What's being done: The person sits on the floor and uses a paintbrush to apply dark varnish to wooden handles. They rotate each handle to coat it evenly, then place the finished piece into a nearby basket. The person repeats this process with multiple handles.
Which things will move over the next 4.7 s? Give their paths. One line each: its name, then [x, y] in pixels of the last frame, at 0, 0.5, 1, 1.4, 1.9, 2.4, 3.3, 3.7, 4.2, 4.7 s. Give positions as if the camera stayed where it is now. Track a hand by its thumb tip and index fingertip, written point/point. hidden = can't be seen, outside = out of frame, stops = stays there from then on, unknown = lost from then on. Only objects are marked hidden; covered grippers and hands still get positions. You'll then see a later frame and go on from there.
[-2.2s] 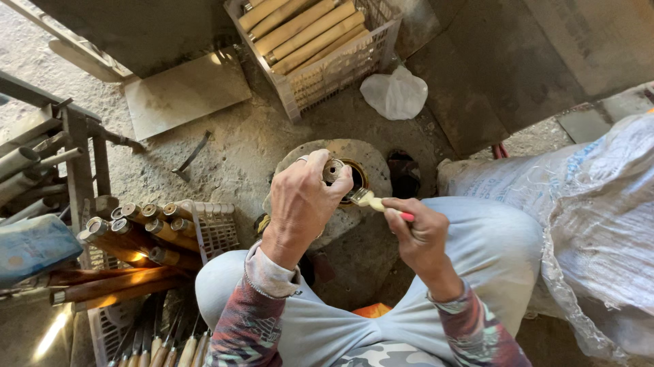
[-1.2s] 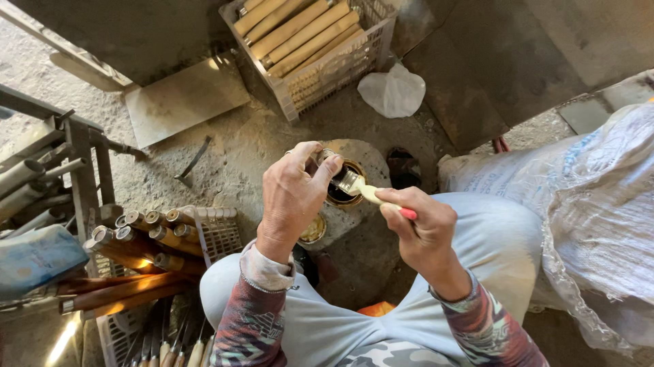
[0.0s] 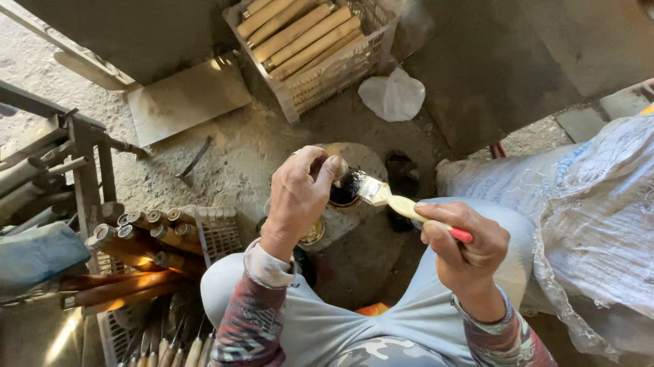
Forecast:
paintbrush with cream handle and red tip: [401, 205] [356, 201] [354, 203] [374, 211] [366, 209] [381, 218] [395, 218] [433, 212] [406, 200] [398, 193]
left hand: [336, 161]/[327, 160] [331, 164]/[325, 158] [334, 166]/[334, 153] [337, 162]/[337, 158] [340, 164]/[338, 161] [338, 162]/[332, 160] [348, 188]/[335, 159] stops
right hand: [430, 223]/[424, 210] [360, 203]/[360, 196] [355, 206]/[355, 196] [393, 226]/[393, 214] [381, 217]/[379, 207] [404, 230]/[401, 217] [418, 232]/[414, 219] [477, 232]/[469, 220] [449, 213]/[439, 201] [433, 205]/[427, 193]

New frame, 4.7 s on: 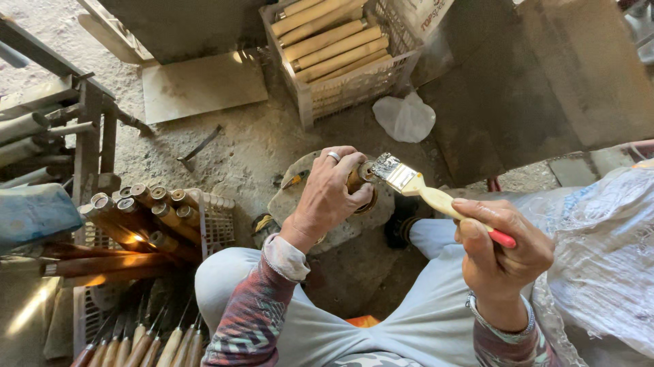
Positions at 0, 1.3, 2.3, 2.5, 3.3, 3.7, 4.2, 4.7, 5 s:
paintbrush with cream handle and red tip: [435, 198] [420, 196] [420, 196] [429, 195] [428, 205] [425, 194] [420, 196] [425, 199] [425, 200]
right hand: [468, 214]/[464, 202] [454, 210]/[449, 200] [451, 211]/[447, 201] [456, 212]/[453, 202] [462, 219]/[458, 208] [457, 208]/[452, 199] [454, 210]/[447, 200] [458, 212]/[453, 202] [459, 213]/[454, 202]

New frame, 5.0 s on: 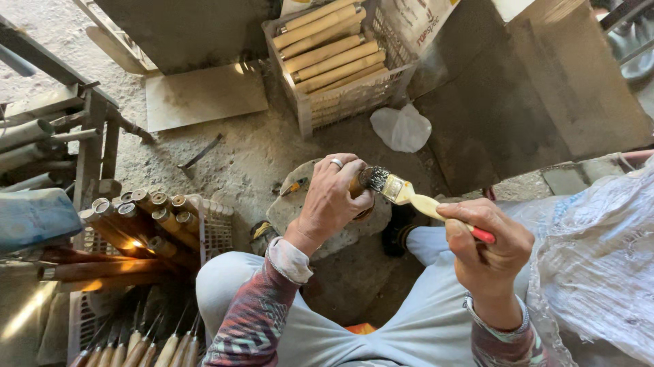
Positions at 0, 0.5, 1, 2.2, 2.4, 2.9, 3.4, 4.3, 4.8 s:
paintbrush with cream handle and red tip: [423, 204] [440, 199] [425, 189] [442, 206] [444, 204] [449, 208] [434, 203] [424, 205] [421, 209]
left hand: [369, 191]/[363, 164] [369, 192]/[363, 164] [369, 192]/[362, 164] [366, 192]/[361, 166] [365, 192]/[359, 166] [360, 191]/[357, 165] [352, 194]/[357, 166] stops
right hand: [456, 217]/[451, 206] [468, 213]/[463, 204] [456, 202]/[451, 195] [474, 218]/[466, 209] [483, 217]/[475, 207] [484, 226]/[474, 218] [465, 219]/[455, 208] [447, 224]/[440, 212] [445, 228]/[439, 216]

